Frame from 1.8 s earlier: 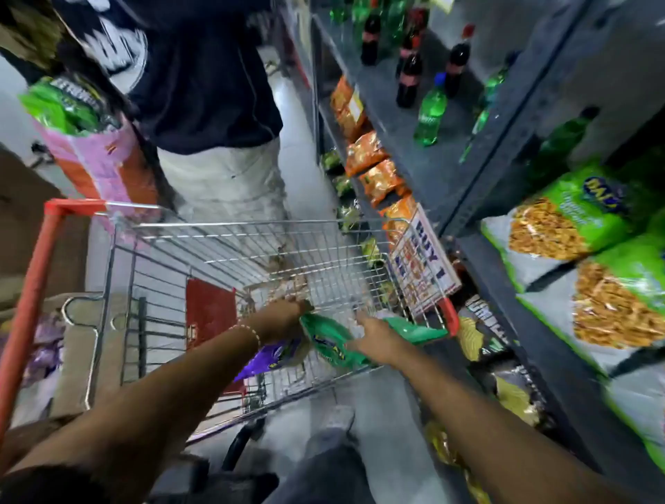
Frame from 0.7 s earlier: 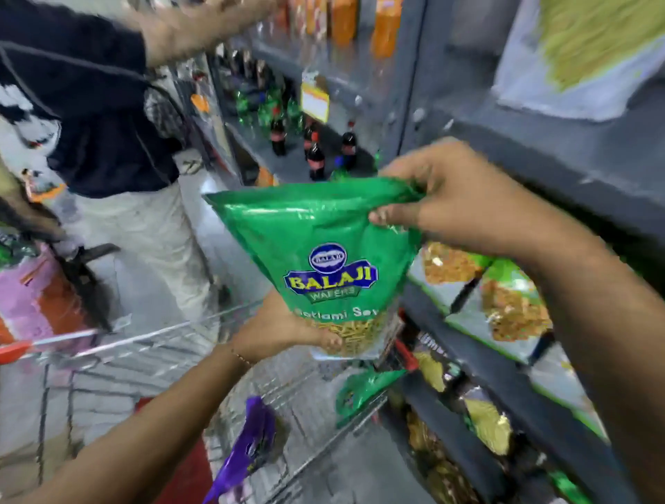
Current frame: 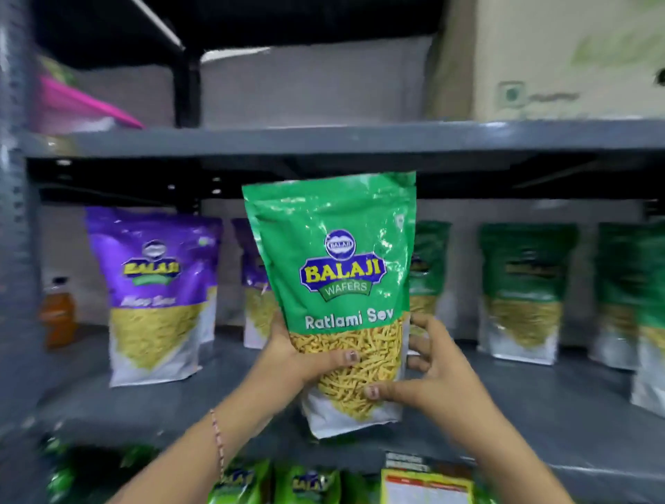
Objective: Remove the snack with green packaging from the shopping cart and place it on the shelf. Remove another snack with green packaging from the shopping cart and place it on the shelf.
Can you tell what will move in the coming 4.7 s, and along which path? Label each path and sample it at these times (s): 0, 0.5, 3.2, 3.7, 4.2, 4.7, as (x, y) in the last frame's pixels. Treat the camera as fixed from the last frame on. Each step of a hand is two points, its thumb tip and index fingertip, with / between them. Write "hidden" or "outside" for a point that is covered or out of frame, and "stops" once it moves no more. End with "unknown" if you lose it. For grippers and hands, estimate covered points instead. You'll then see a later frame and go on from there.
green Balaji Ratlami Sev pouch: (339, 298) (410, 304) hidden hidden hidden (426, 304)
green Balaji Ratlami Sev pouch: hidden hidden outside outside (441, 320) (529, 312)
left hand: (354, 367)/(320, 310) (412, 352)/(402, 317) outside outside (361, 304)/(387, 325) (480, 301)/(499, 321)
right hand: (369, 407)/(391, 329) (416, 380)/(446, 329) outside outside (457, 446)/(522, 332) (557, 375)/(575, 333)

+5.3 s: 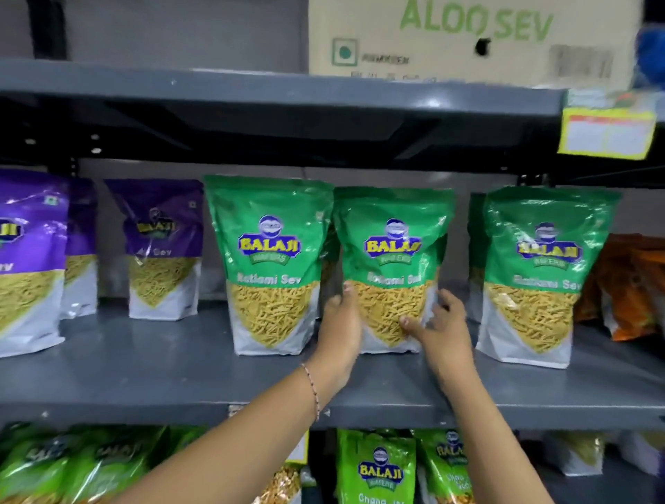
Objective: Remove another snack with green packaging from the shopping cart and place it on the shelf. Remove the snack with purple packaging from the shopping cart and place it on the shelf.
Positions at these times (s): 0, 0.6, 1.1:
left hand: (349, 279)/(370, 299) outside unknown
right hand: (401, 321)/(438, 292) outside outside

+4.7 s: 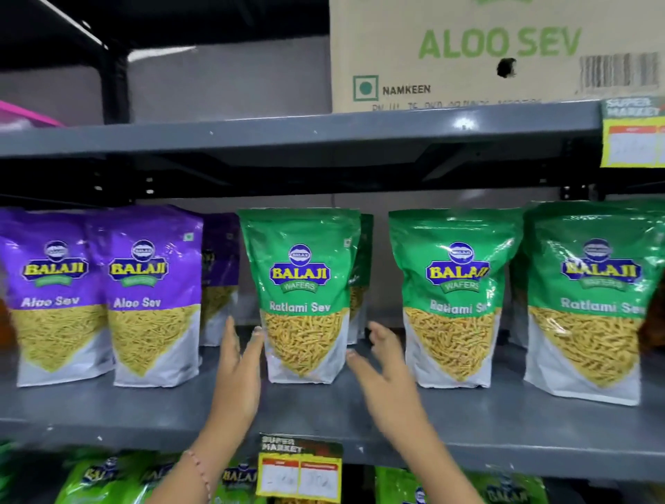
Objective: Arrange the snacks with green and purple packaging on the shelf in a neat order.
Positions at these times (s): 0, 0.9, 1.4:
green Balaji Ratlami Sev pouch: (301, 294) (324, 293) (305, 294)
left hand: (260, 328)/(233, 309) (307, 343)/(301, 322) (109, 327)/(91, 319)
right hand: (348, 353)/(364, 322) (324, 360)/(355, 324) (154, 385)/(169, 348)

